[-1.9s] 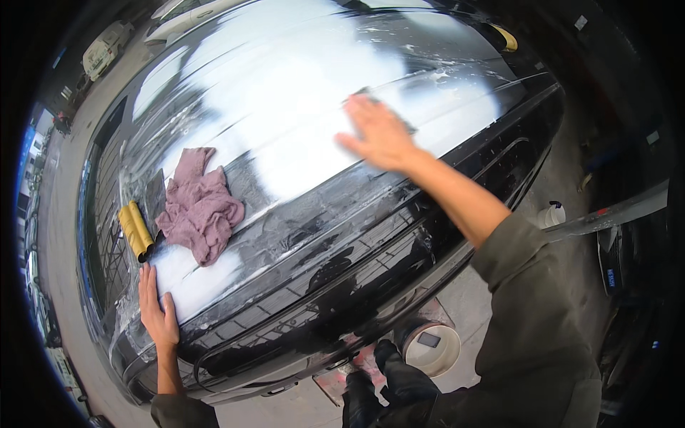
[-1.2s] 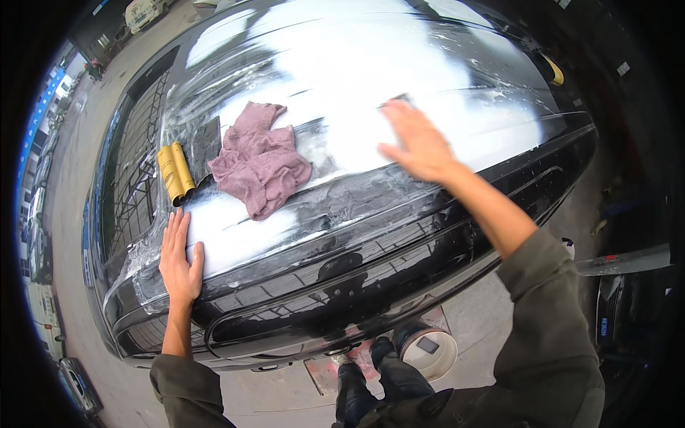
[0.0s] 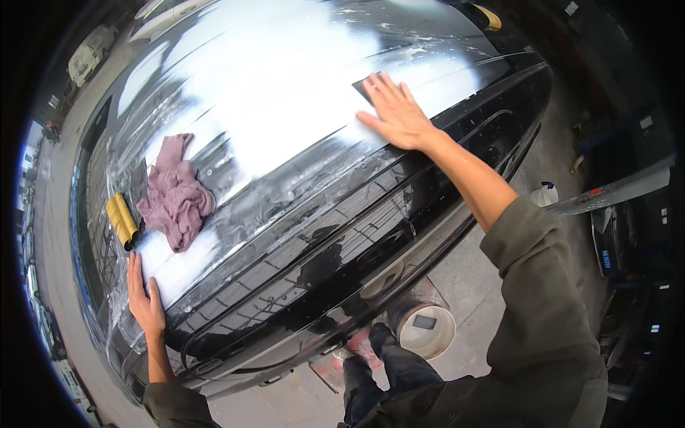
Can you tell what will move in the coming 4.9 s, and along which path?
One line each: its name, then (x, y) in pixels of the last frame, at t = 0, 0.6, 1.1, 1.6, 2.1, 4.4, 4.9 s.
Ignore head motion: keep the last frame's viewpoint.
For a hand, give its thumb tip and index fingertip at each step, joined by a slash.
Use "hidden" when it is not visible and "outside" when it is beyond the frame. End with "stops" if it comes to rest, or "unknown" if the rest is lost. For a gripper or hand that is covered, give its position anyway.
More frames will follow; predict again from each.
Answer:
dark gray sandpaper sheet: (375, 96) (320, 137) (414, 75) (399, 88) (377, 107) stops
round bucket with white interior: (424, 330) (424, 330) (424, 330) (424, 330) (424, 330) (417, 335) (386, 355)
left hand: (148, 280)/(136, 257) (148, 278)/(137, 253) (147, 276)/(136, 253) (133, 270)/(125, 248) (123, 240)/(115, 223) unknown
right hand: (351, 116)/(365, 78) (283, 181)/(294, 116) (384, 78)/(403, 55) (347, 103)/(353, 78) (502, 320)/(503, 313) (393, 352)/(391, 351) (363, 375)/(363, 371)

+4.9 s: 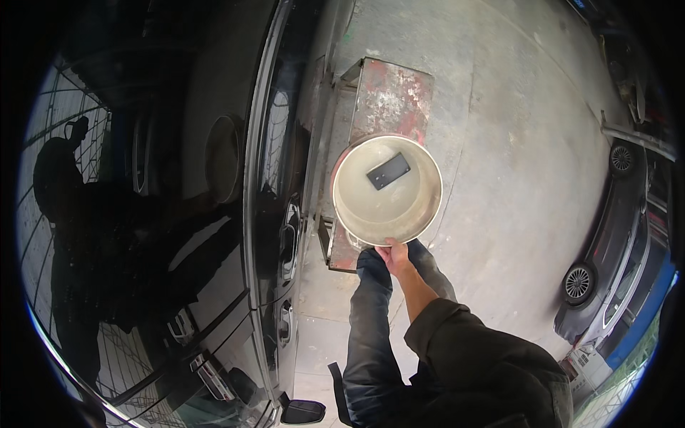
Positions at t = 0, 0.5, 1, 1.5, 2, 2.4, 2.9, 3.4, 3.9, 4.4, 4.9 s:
right hand: (386, 237)/(383, 232) (400, 255)/(411, 242) (542, 155)/(530, 136) (499, 0)/(490, 3) outside outside unknown

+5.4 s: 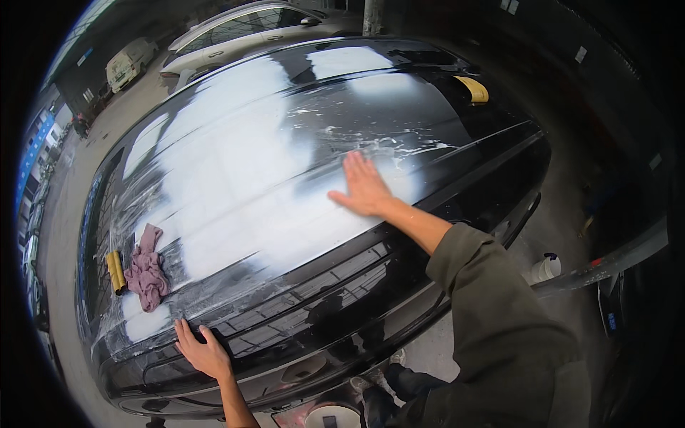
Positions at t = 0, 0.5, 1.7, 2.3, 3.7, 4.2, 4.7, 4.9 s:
dark gray sandpaper sheet: (359, 174) (321, 178) (286, 202) (204, 239) (290, 196) (307, 197) (319, 179) (352, 135)
right hand: (328, 195)/(343, 159) (313, 197)/(306, 170) (288, 223)/(272, 197) (208, 266)/(194, 241) (290, 212)/(274, 191) (305, 216)/(296, 188) (332, 178)/(327, 170) (359, 137)/(357, 133)

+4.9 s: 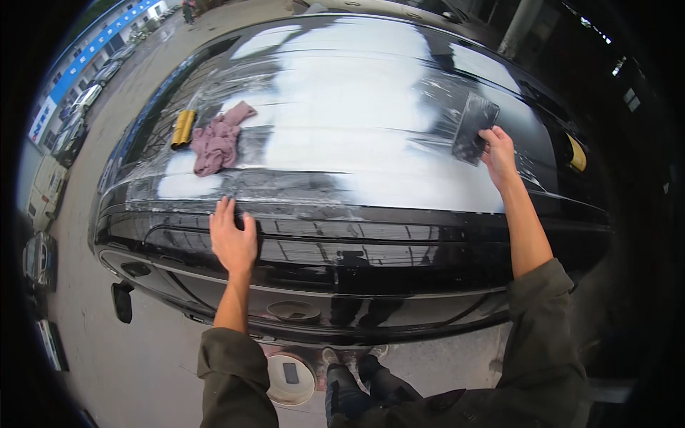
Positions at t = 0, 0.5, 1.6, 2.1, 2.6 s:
dark gray sandpaper sheet: (474, 128) (435, 168) (380, 189) (374, 180) (346, 180)
right hand: (479, 133)/(479, 129) (429, 172)/(431, 161) (366, 206)/(389, 186) (360, 201)/(385, 181) (333, 198)/(353, 175)

